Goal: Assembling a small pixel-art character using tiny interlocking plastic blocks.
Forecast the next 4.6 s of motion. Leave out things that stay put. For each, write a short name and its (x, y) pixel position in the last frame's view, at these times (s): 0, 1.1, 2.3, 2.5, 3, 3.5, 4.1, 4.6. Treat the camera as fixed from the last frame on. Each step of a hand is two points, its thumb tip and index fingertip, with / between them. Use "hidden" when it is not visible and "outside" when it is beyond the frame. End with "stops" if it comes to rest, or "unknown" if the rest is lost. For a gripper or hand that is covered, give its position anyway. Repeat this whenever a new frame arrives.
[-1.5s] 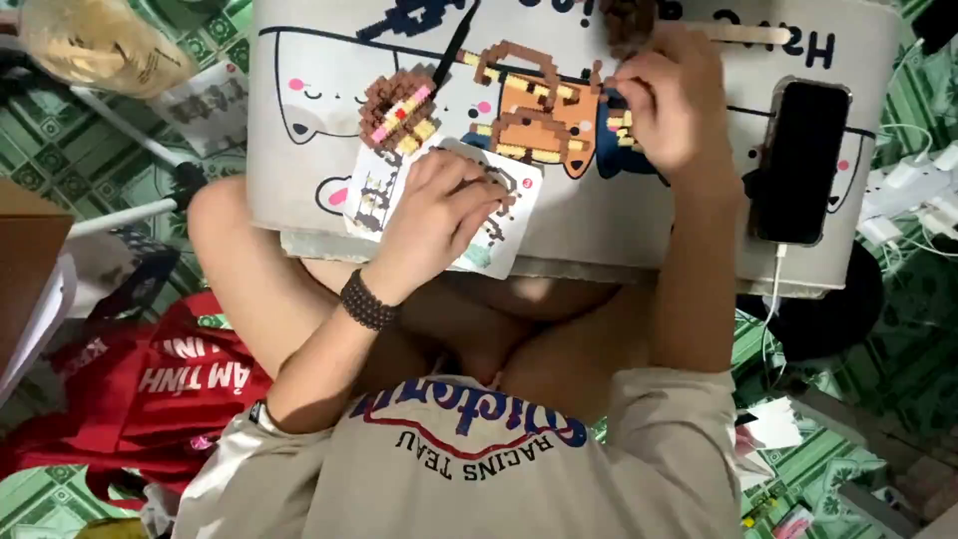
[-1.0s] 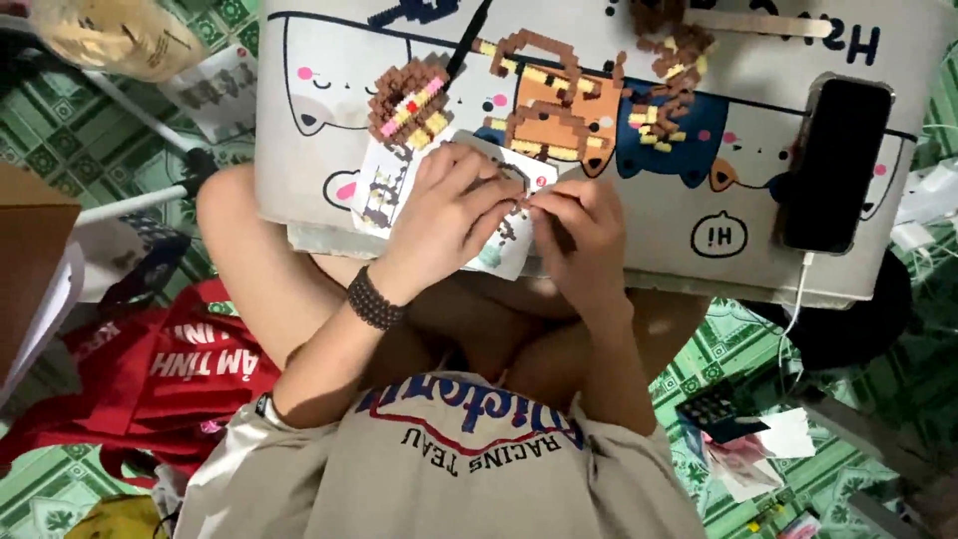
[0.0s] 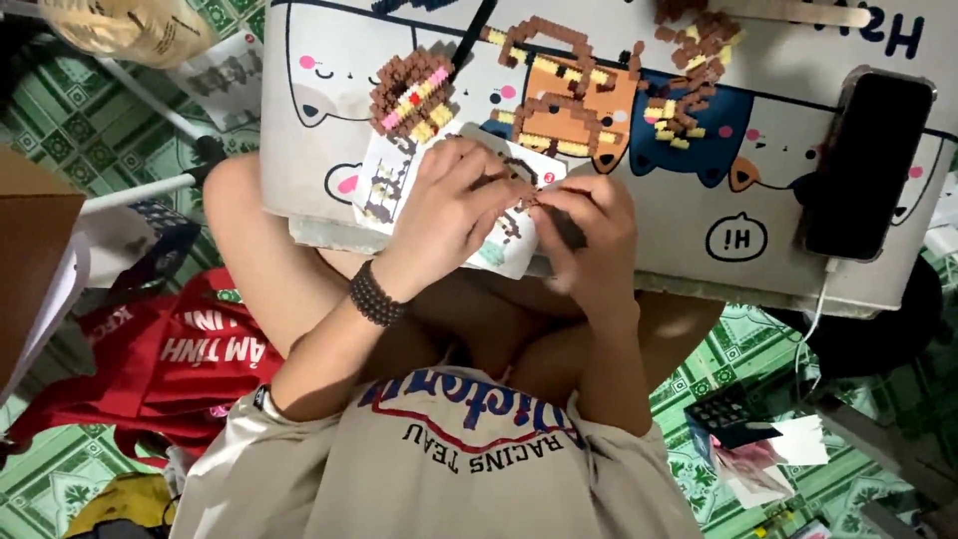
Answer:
small brown block assembly: (528, 198) (527, 206) (521, 207) (516, 205) (514, 210) (507, 213) (505, 205) (500, 203)
left hand: (517, 194)/(521, 195) (513, 203)/(522, 200) (495, 212)/(528, 193) (477, 202)/(515, 176) (513, 210)/(522, 195) (506, 206)/(515, 204) (486, 214)/(488, 211) (490, 212)/(494, 210)
right hand: (531, 206)/(538, 196) (539, 211)/(540, 213) (688, 82)/(680, 82) (688, 71)/(680, 72) (555, 181)/(560, 176) (508, 205)/(513, 206) (527, 226)/(520, 211) (526, 224)/(511, 211)

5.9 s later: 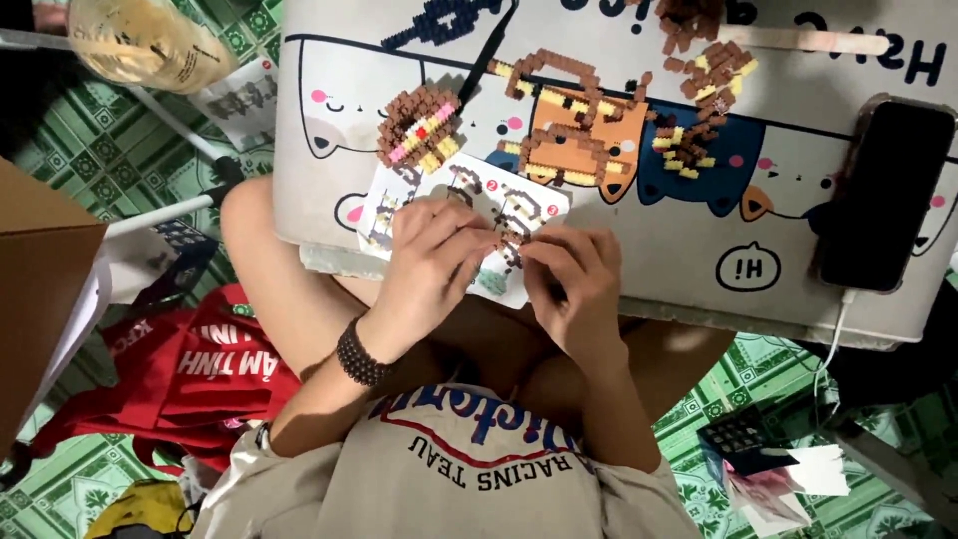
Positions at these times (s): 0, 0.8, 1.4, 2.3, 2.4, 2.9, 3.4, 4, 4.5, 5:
small brown block assembly: (510, 238) (508, 236) (507, 226) (512, 225) (512, 224) (507, 233) (523, 242) (533, 225) (529, 232) (542, 238)
left hand: (489, 239)/(496, 245) (487, 234)/(494, 242) (491, 231)/(500, 236) (500, 244)/(507, 230) (500, 243)/(507, 231) (490, 251)/(501, 223) (497, 251)/(506, 235) (453, 238)/(486, 220) (436, 217)/(462, 211) (604, 132)/(614, 111)
right hand: (530, 250)/(522, 251) (534, 251)/(505, 250) (530, 249)/(509, 231) (529, 250)/(516, 230) (531, 250)/(515, 233) (534, 255)/(518, 233) (536, 257)/(548, 220) (552, 247)/(550, 237) (547, 254)/(553, 232) (544, 262)/(551, 242)

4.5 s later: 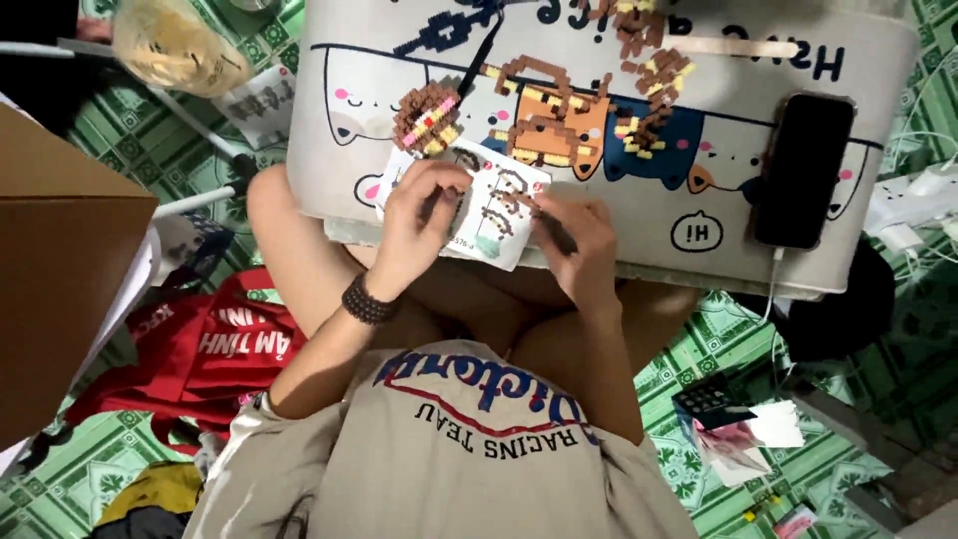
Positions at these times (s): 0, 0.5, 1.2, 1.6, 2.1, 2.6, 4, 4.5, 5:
small brown block assembly: (519, 201) (530, 204) (533, 216) (517, 213) (514, 202) (512, 209) (520, 203) (521, 202) (517, 209)
left hand: (446, 188)/(467, 181) (575, 120)/(583, 104) (613, 101)/(639, 98) (638, 97)/(638, 101) (629, 94)/(632, 101) (469, 197)/(469, 202) (506, 207)/(500, 203) (498, 212)/(499, 218) (526, 130)/(551, 133)
right hand: (534, 218)/(538, 199) (532, 224)/(537, 207) (529, 226)/(533, 208) (528, 226)/(525, 208) (529, 221)/(526, 207) (536, 224)/(518, 207) (541, 225)/(514, 209) (544, 225)/(514, 208) (528, 222)/(528, 213)

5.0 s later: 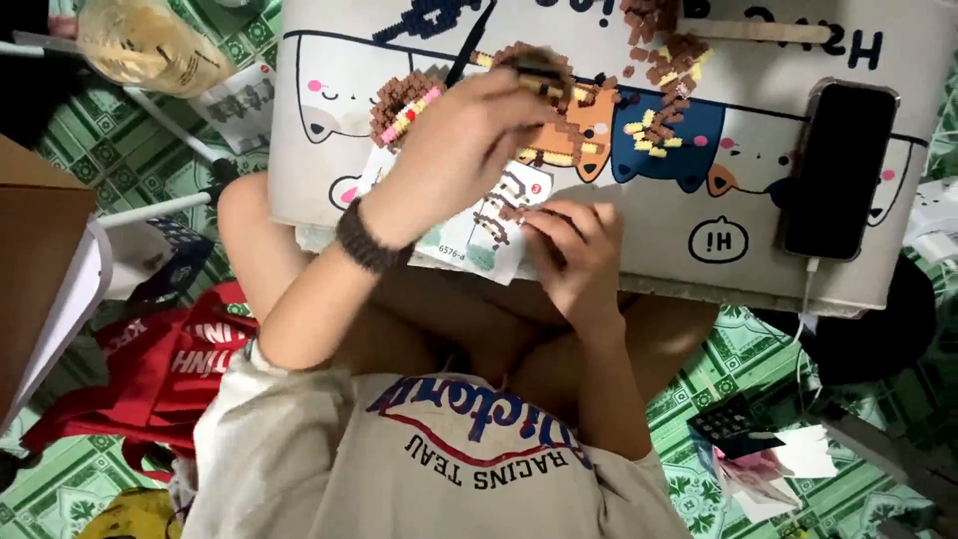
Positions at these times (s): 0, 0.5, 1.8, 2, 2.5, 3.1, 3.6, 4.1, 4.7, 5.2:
left hand: (521, 120)/(551, 124) (643, 96)/(661, 108) (472, 235)/(464, 232) (480, 237)/(469, 232) (494, 227)/(496, 224) (499, 229)/(502, 222) (502, 231)/(500, 225) (497, 231)/(499, 229) (497, 242)/(500, 236) (587, 158)/(582, 161)
right hand: (526, 229)/(526, 219) (534, 229)/(518, 213) (525, 237)/(511, 218) (523, 237)/(508, 221) (518, 240)/(509, 223) (518, 242)/(510, 227) (519, 241)/(510, 226) (516, 242)/(507, 230) (517, 238)/(512, 230) (523, 245)/(530, 249)

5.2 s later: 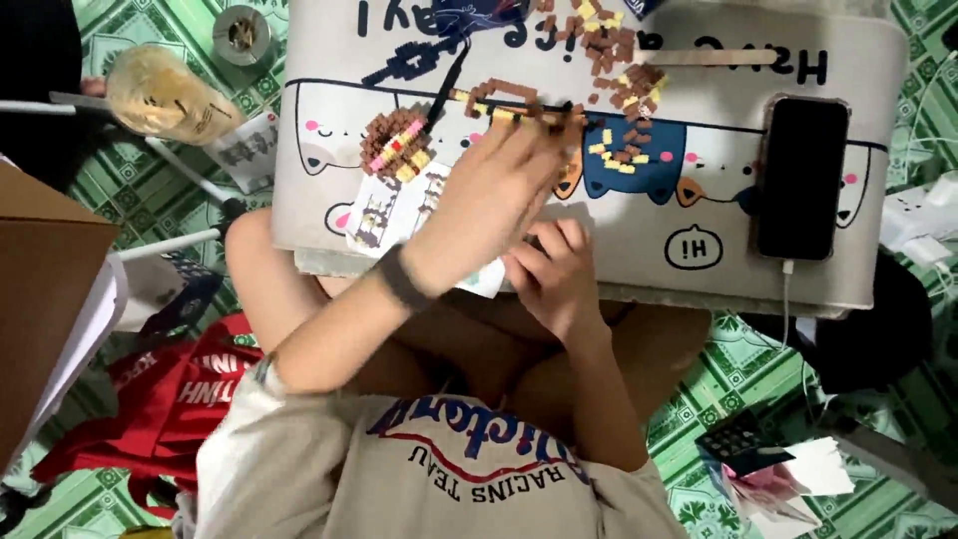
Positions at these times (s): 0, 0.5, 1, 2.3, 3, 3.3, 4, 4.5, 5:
small brown block assembly: (498, 238) (505, 242) (502, 242) (468, 224) (473, 229) (474, 229) (473, 232) (479, 243) (480, 241)
left hand: (554, 168)/(552, 171) (606, 100)/(609, 86) (573, 139)/(578, 126) (454, 232)/(460, 228) (463, 228)/(466, 228) (469, 228)/(468, 231) (457, 238)/(468, 230) (423, 254)/(451, 226) (485, 198)/(499, 178)
right hand: (506, 253)/(514, 258) (511, 248)/(503, 241) (519, 249)/(506, 239) (480, 243)/(474, 226) (482, 240)/(479, 231) (480, 238)/(481, 230) (487, 239)/(481, 232) (492, 241)/(484, 232) (487, 243)/(484, 244)

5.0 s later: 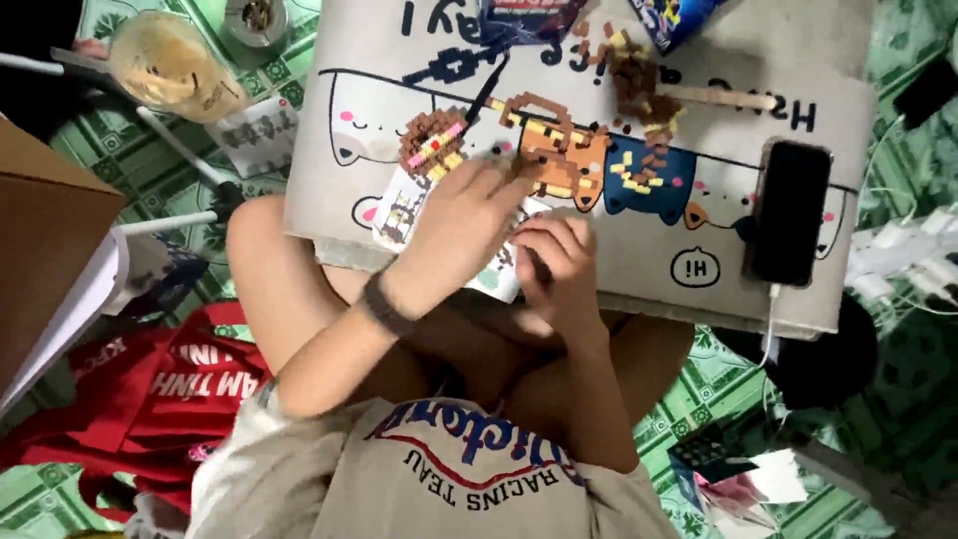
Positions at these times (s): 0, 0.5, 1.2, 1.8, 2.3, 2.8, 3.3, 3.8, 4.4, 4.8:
left hand: (520, 202)/(536, 183) (603, 105)/(610, 110) (605, 59)/(617, 51) (500, 249)/(492, 241) (501, 240)/(499, 238) stops

